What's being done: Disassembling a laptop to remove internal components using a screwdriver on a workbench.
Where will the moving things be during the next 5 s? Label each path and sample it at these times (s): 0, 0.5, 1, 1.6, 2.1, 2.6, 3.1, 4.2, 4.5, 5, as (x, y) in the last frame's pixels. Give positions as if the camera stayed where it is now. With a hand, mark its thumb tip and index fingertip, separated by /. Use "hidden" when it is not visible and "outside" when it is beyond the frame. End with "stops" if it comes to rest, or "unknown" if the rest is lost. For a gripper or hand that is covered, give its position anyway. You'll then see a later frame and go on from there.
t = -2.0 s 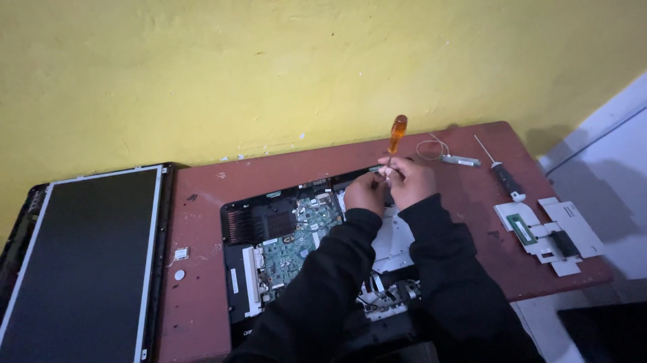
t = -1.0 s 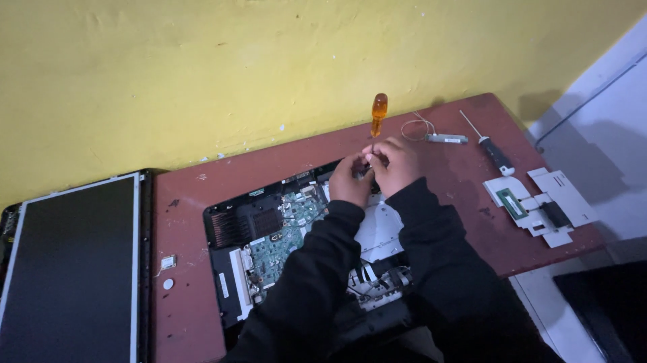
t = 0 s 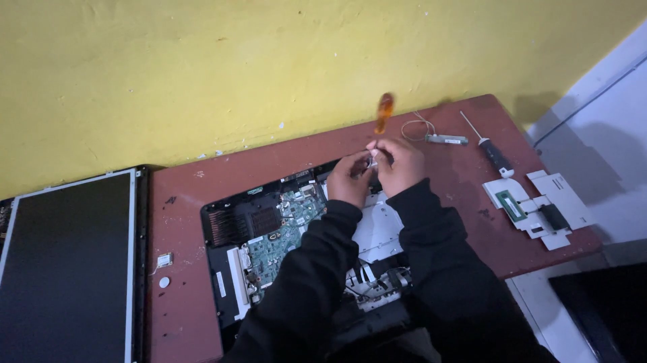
orange-handled screwdriver: (382, 120) (381, 124) (383, 122) (382, 122) (380, 123) (378, 123) (381, 122) (381, 122) (369, 127) (388, 118)
left hand: (375, 170)/(369, 153) (377, 168)/(371, 159) (372, 169)/(370, 162) (372, 169)/(369, 164) (369, 170)/(368, 166) (371, 170)/(369, 165) (370, 170)/(370, 162) (374, 168)/(372, 161) (369, 171)/(365, 169) (360, 174)/(368, 165)

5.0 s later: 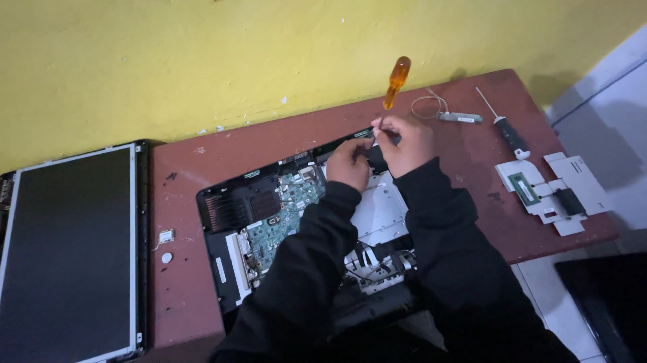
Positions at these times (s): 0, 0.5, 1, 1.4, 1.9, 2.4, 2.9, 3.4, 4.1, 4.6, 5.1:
orange-handled screwdriver: (392, 94) (400, 90) (432, 86) (431, 101) (430, 105) (428, 102) (424, 95) (502, 154) (488, 211) (521, 273) (503, 232)
left hand: (362, 155)/(370, 145) (371, 159)/(372, 146) (362, 154)/(364, 139) (185, 217)/(176, 208) (169, 266)/(176, 257) (173, 270)/(177, 265) (172, 271)/(176, 266) (250, 312)/(217, 276) (231, 300)/(216, 278) (231, 313)/(223, 284) (229, 314)/(228, 289)
right hand: (377, 132)/(375, 126) (381, 129)/(379, 123) (395, 117)/(396, 113) (402, 124)/(401, 116) (402, 127)/(402, 119) (398, 127)/(398, 119) (391, 129)/(395, 117) (507, 182)/(491, 182) (488, 230)/(473, 227) (498, 264)/(496, 259) (466, 228)/(486, 217)

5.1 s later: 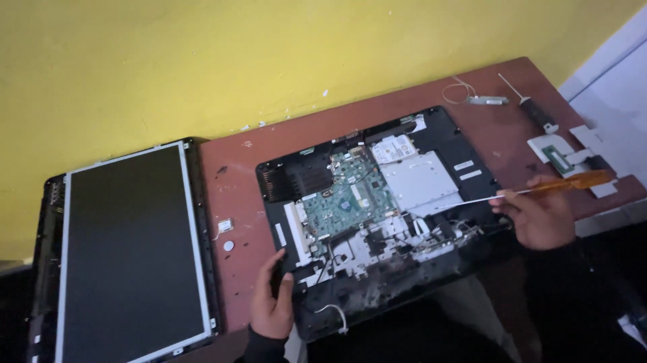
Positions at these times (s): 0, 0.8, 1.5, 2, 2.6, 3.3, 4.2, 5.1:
orange-handled screwdriver: (546, 187) (426, 204) (507, 164) (497, 119) (385, 111) (392, 108) stops
silver optical drive: (421, 185) (421, 185) (421, 185) (421, 185) (421, 185) (421, 185) (436, 189) (513, 163)
left hand: (286, 274)/(281, 254) (287, 265)/(281, 246) (277, 275)/(262, 252) (269, 280)/(265, 255) (277, 271)/(272, 249) (427, 237)/(383, 195) (450, 249)/(413, 195) (460, 246)/(428, 195)
right hand: (505, 194)/(525, 182) (431, 217)/(423, 192) (509, 182)/(510, 166) (503, 137)/(497, 122) (391, 106)/(385, 109) (481, 162)/(474, 149) (470, 167)/(471, 151) (527, 148)/(530, 133)

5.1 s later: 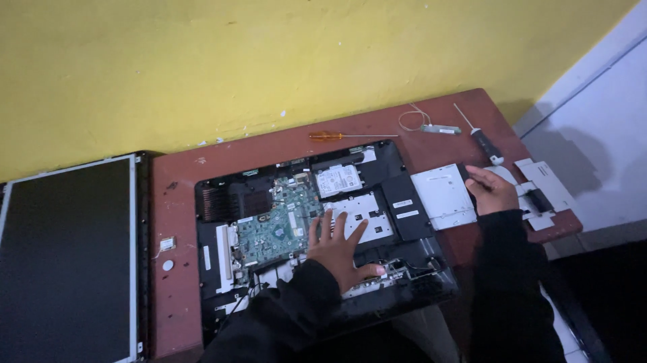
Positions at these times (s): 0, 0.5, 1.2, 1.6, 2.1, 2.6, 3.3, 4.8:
silver optical drive: (444, 196) (580, 178) (520, 116) (492, 109) (476, 113) (450, 121) stops
left hand: (386, 276)/(364, 222) (385, 268)/(366, 220) (389, 271)/(367, 222) (387, 267)/(365, 218) (385, 269)/(365, 218) (385, 266)/(367, 217) (385, 264)/(367, 215) (381, 260)/(364, 213)
right hand: (465, 180)/(468, 165) (608, 202)/outside (523, 126)/(528, 120) (509, 146)/(521, 145) (486, 110)/(496, 102) (365, 162)/(363, 166) (333, 175)/(368, 177) (348, 157)/(363, 173)

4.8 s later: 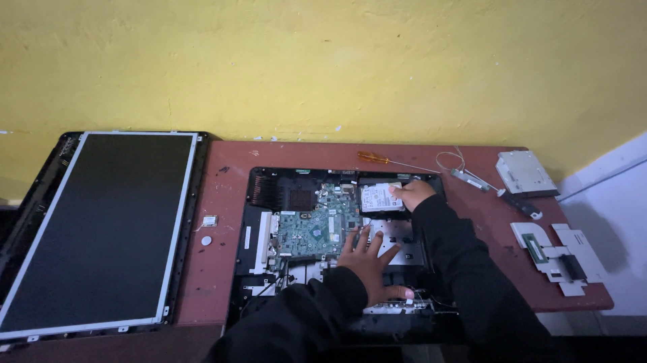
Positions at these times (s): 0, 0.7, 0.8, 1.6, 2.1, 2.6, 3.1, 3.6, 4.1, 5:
orange-handled screwdriver: (385, 160) (385, 160) (385, 160) (385, 160) (385, 160) (385, 160) (385, 160) (385, 160) (364, 155) (412, 199)
hard drive with white label: (381, 197) (397, 197) (405, 194) (523, 171) stops
left hand: (415, 294)/(399, 244) (415, 294)/(399, 242) (415, 294)/(398, 243) (414, 303)/(398, 249) (413, 298)/(398, 245) (413, 296)/(395, 245) (279, 351)/(262, 279) (279, 353)/(245, 278) (285, 349)/(251, 277) (248, 301)/(228, 262)
right hand: (389, 186)/(399, 205) (407, 187)/(410, 199) (413, 183)/(415, 192) (530, 167)/(529, 180) (494, 179)/(496, 179) (450, 276)/(455, 254) (447, 230)/(450, 211) (345, 159)/(346, 148) (361, 156)/(358, 149) (446, 194)/(449, 182)

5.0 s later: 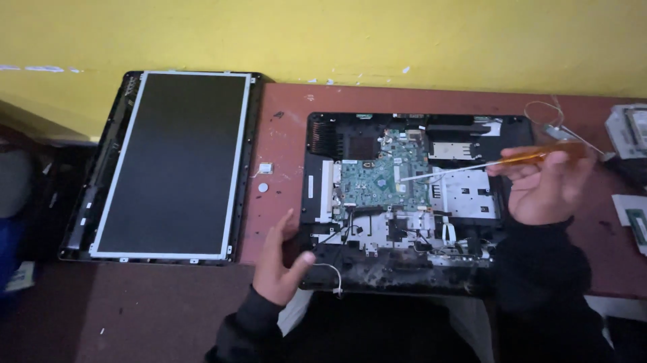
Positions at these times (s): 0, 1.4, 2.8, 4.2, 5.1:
orange-handled screwdriver: (516, 159) (521, 175) (535, 171) (542, 158) (559, 158)
left hand: (312, 252)/(291, 212) (299, 237)/(297, 216) (440, 204)/(444, 202) (450, 204)/(444, 195) (432, 212)/(434, 200)
right hand: (557, 155)/(562, 141) (515, 185)/(562, 157) (477, 183)/(455, 172) (455, 189)/(448, 184) (464, 187)/(455, 176)

